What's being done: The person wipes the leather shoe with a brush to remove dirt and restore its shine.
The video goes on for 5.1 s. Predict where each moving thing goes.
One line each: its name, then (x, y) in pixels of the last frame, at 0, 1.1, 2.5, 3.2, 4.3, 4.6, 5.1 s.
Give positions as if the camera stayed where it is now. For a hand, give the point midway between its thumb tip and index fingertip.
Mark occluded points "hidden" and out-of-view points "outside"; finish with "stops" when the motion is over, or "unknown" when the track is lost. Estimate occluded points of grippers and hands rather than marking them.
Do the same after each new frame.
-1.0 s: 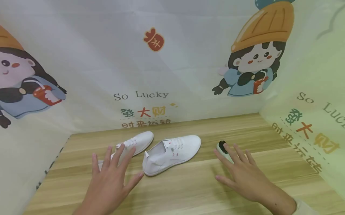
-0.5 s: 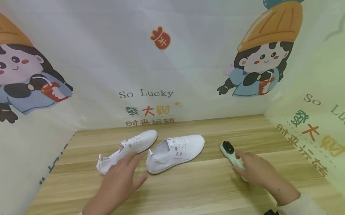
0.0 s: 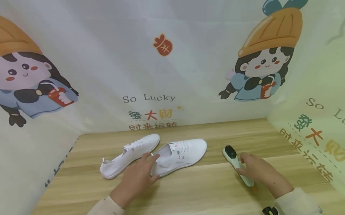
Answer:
white leather shoe: (178, 156) (180, 156) (183, 163) (191, 177) (190, 173) (189, 172) (191, 175)
pale green shoe brush: (237, 165) (235, 168) (232, 159) (229, 152) (222, 152) (219, 152) (219, 151)
left hand: (156, 161) (157, 167) (157, 172) (163, 181) (164, 167) stops
right hand: (229, 162) (226, 168) (223, 160) (220, 153) (215, 154) (212, 152) (212, 151)

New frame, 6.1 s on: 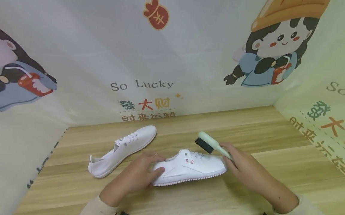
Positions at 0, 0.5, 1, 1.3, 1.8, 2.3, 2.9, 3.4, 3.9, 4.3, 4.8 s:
white leather shoe: (189, 168) (188, 168) (189, 167) (189, 171) (191, 175) (192, 180) (191, 181) (185, 183) (191, 182) stops
pale green shoe brush: (220, 149) (218, 150) (217, 153) (217, 154) (216, 160) (195, 171) (182, 171) (178, 172) (193, 170) (201, 169) (192, 170)
left hand: (162, 160) (163, 168) (163, 168) (163, 172) (166, 174) stops
right hand: (213, 148) (212, 150) (211, 151) (211, 155) (211, 159) (190, 167) (180, 166) (175, 167) (185, 164) (194, 161) (190, 164)

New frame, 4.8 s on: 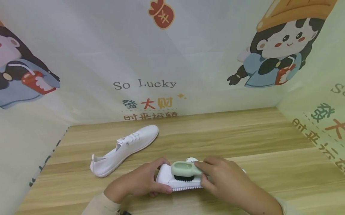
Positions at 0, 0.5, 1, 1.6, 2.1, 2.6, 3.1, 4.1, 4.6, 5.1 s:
pale green shoe brush: (195, 171) (185, 174) (192, 173) (199, 171) (208, 169) (208, 170) (204, 171) (190, 173) (188, 174) (194, 173)
right hand: (193, 165) (184, 168) (189, 167) (196, 164) (203, 163) (204, 164) (200, 164) (188, 167) (186, 168) (190, 167)

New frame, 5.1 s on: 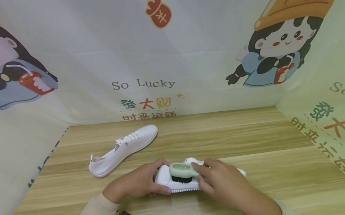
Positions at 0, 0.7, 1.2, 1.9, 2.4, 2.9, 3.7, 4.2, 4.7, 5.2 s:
pale green shoe brush: (193, 173) (201, 171) (215, 167) (226, 165) (212, 169) (203, 170) (219, 164) (220, 165) (212, 167) (210, 166)
right hand: (189, 166) (198, 164) (209, 161) (218, 159) (206, 163) (199, 162) (211, 158) (213, 159) (206, 161) (204, 160)

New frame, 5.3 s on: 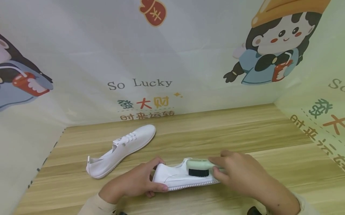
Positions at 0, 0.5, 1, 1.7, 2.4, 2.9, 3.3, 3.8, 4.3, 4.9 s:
white leather shoe: (190, 177) (191, 175) (190, 176) (189, 177) (184, 168) (181, 167) (180, 167) (181, 166) (182, 169) (181, 169)
pale green shoe brush: (210, 166) (224, 163) (216, 165) (211, 165) (216, 159) (215, 163) (213, 168) (223, 165) (221, 173) (208, 178)
left hand: (164, 173) (164, 173) (163, 173) (163, 174) (155, 168) stops
right hand: (204, 160) (216, 159) (208, 160) (204, 159) (208, 155) (205, 159) (204, 165) (215, 166) (215, 173) (203, 178)

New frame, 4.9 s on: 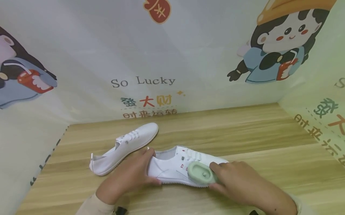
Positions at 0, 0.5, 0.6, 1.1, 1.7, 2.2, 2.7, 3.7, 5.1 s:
pale green shoe brush: (210, 177) (219, 178) (221, 179) (226, 180) (229, 178) (230, 174) (234, 168) (233, 164) (229, 168)
left hand: (156, 167) (156, 169) (156, 170) (158, 163) (155, 171) (154, 173) (153, 173) (151, 173) (154, 172)
right hand: (206, 176) (212, 177) (215, 178) (218, 179) (221, 178) (223, 173) (225, 167) (226, 165) (223, 170)

